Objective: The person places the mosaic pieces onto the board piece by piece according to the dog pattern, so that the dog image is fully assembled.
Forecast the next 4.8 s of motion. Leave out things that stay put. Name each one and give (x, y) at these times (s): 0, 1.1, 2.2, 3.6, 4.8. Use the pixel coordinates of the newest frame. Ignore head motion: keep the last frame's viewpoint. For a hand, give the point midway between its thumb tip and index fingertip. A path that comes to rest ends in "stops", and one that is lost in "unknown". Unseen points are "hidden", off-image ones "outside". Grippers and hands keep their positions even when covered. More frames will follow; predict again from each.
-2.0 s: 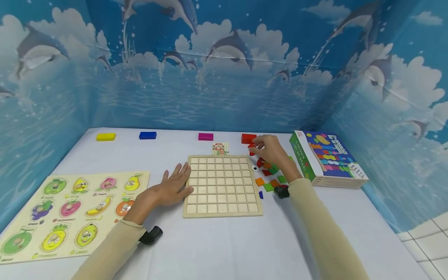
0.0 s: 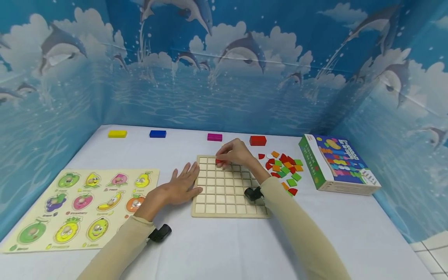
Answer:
right hand: (223, 157) (217, 158) (259, 151) (285, 170) (284, 168)

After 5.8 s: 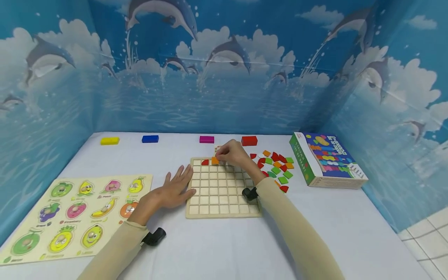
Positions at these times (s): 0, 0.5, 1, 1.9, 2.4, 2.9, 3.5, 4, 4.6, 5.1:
red quarter-circle mosaic piece: (253, 156) (253, 156) (253, 156) (253, 156) (252, 156) (254, 157) (239, 159) (226, 165) (218, 163) (221, 162)
right hand: (223, 157) (222, 159) (221, 161) (259, 155) (258, 157) (260, 159) (244, 156) (232, 161) (224, 161) (228, 162)

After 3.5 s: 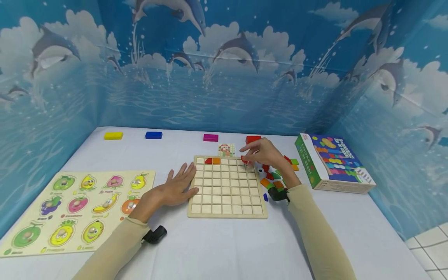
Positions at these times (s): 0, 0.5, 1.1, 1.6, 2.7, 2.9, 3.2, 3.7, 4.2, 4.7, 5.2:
red quarter-circle mosaic piece: (244, 159) (230, 164) (222, 162) stops
red quarter-circle mosaic piece: (267, 163) (267, 163) (267, 163) (267, 163) (267, 163) (267, 163) (267, 163) (268, 164) (267, 163) (248, 165) (231, 168)
right hand: (249, 156) (237, 160) (228, 161) (232, 162) (251, 158) (267, 160) (275, 165) (274, 166) (275, 167) (256, 168) (236, 166)

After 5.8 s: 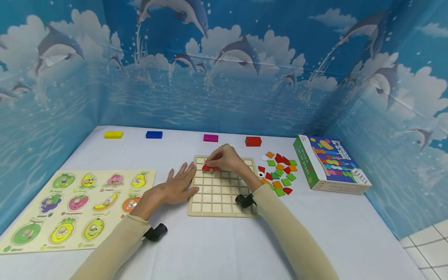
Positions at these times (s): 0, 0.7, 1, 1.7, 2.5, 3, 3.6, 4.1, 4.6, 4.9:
right hand: (213, 164) (208, 167) (208, 167) (209, 165) (215, 161) (254, 161) (269, 172) stops

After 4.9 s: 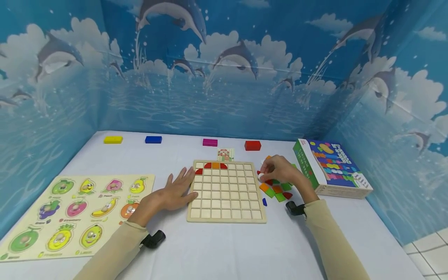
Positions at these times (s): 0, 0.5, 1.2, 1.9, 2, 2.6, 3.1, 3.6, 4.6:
white round eye mosaic piece: (261, 177) (237, 170) (208, 170) stops
right hand: (267, 177) (244, 167) (214, 167) (214, 171) (214, 171) (247, 160) (270, 168) (287, 166) (290, 163)

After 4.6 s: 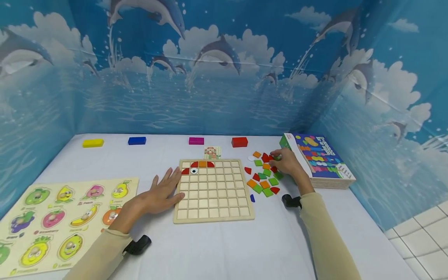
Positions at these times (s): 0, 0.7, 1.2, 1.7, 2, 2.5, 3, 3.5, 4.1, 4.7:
red triangle mosaic piece: (274, 169) (272, 168) (272, 168) (273, 168) (272, 167) (225, 168) (203, 172) stops
right hand: (277, 159) (273, 160) (275, 162) (276, 162) (273, 159) (230, 164) (208, 169) (207, 170) (218, 167) (257, 157)

